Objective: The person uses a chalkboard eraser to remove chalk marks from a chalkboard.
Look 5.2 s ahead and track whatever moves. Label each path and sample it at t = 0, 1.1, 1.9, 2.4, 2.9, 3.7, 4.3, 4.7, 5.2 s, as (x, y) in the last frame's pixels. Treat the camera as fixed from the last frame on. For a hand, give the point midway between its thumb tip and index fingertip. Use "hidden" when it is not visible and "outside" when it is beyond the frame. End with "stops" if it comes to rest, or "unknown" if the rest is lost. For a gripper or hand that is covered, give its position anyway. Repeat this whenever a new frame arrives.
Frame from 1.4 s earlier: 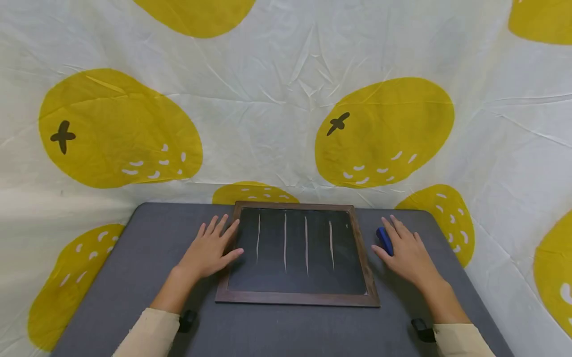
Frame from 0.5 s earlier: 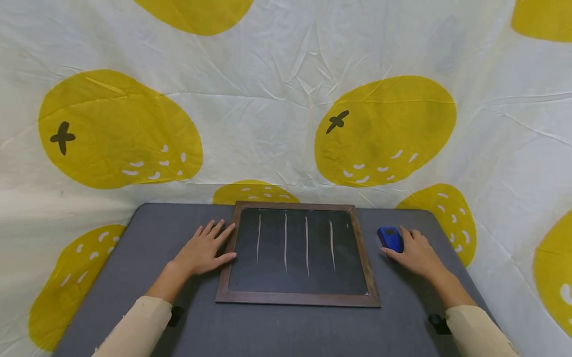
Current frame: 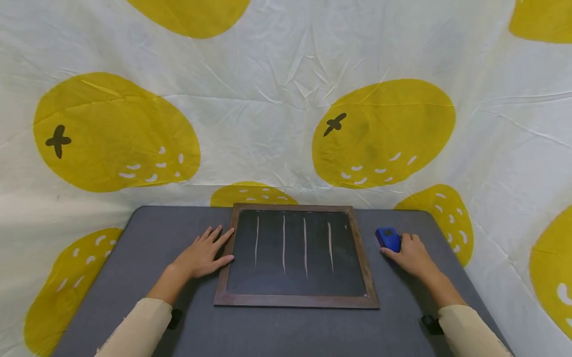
blue chalkboard eraser: (389, 240) (390, 238) (372, 237) (349, 245) (336, 270) (332, 259) (327, 227) (326, 216) (326, 218)
right hand: (400, 245) (400, 242) (381, 239) (357, 247) (345, 270) (339, 259) (336, 226) (335, 215) (336, 218)

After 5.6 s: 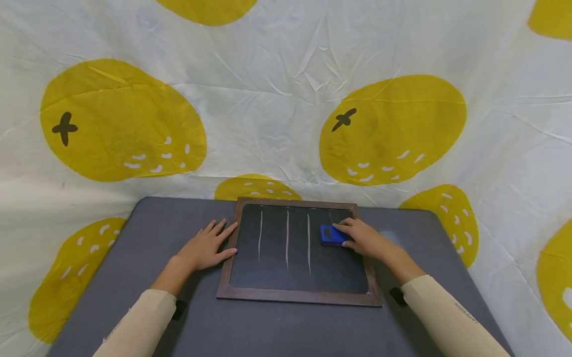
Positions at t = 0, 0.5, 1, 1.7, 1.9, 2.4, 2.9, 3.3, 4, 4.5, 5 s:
blue chalkboard eraser: (335, 235) (339, 272) (339, 283) (332, 245) (331, 232) (327, 214) (323, 214) (325, 215) (328, 250) (328, 276) (318, 280)
right hand: (344, 235) (348, 273) (347, 284) (341, 246) (340, 232) (335, 213) (333, 213) (333, 215) (337, 250) (335, 277) (325, 281)

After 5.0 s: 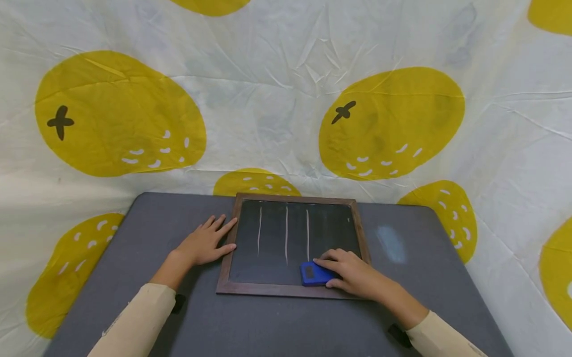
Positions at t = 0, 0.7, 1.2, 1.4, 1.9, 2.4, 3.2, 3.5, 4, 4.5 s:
blue chalkboard eraser: (317, 273) (308, 241) (305, 214) (305, 208) (308, 208) (311, 216) (310, 263) (310, 273) (310, 266) (305, 227)
right hand: (325, 274) (315, 241) (313, 213) (313, 208) (318, 207) (319, 216) (318, 264) (318, 276) (318, 266) (313, 228)

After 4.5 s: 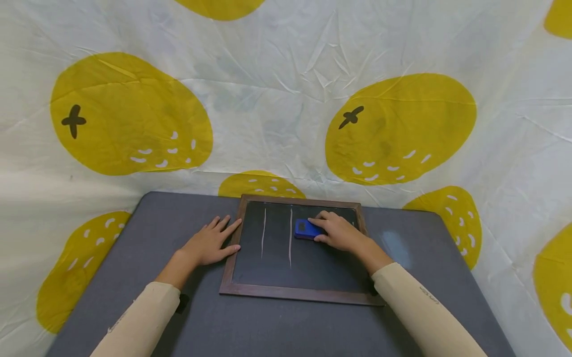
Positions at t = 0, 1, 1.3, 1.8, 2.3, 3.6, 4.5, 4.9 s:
blue chalkboard eraser: (309, 229) (308, 212) (309, 224) (313, 258) (315, 275) (282, 243) (288, 209) (291, 211)
right hand: (317, 230) (316, 212) (317, 225) (321, 259) (323, 275) (289, 243) (296, 208) (299, 212)

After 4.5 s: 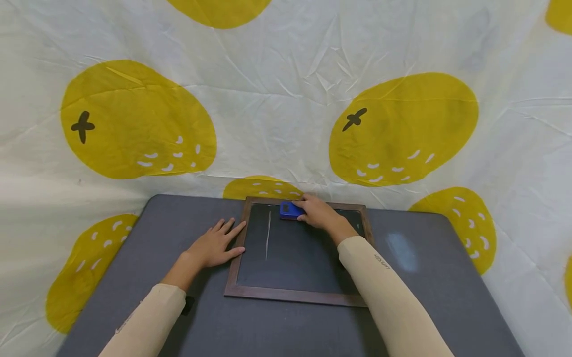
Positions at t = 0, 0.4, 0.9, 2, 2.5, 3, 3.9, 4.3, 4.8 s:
blue chalkboard eraser: (292, 211) (295, 214) (295, 240) (295, 259) (295, 222) (294, 206) (292, 241) (291, 263) (283, 269)
right hand: (300, 211) (303, 215) (302, 241) (303, 260) (302, 223) (302, 206) (299, 243) (298, 264) (289, 269)

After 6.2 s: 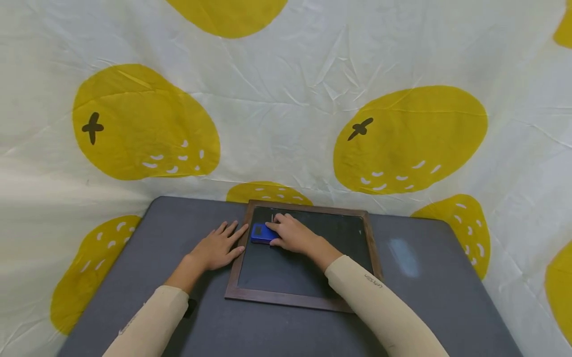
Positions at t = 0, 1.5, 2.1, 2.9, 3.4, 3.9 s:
blue chalkboard eraser: (265, 233) (268, 230) (263, 277) (263, 270) (266, 229) (270, 216)
right hand: (272, 234) (276, 231) (270, 278) (269, 270) (273, 231) (278, 215)

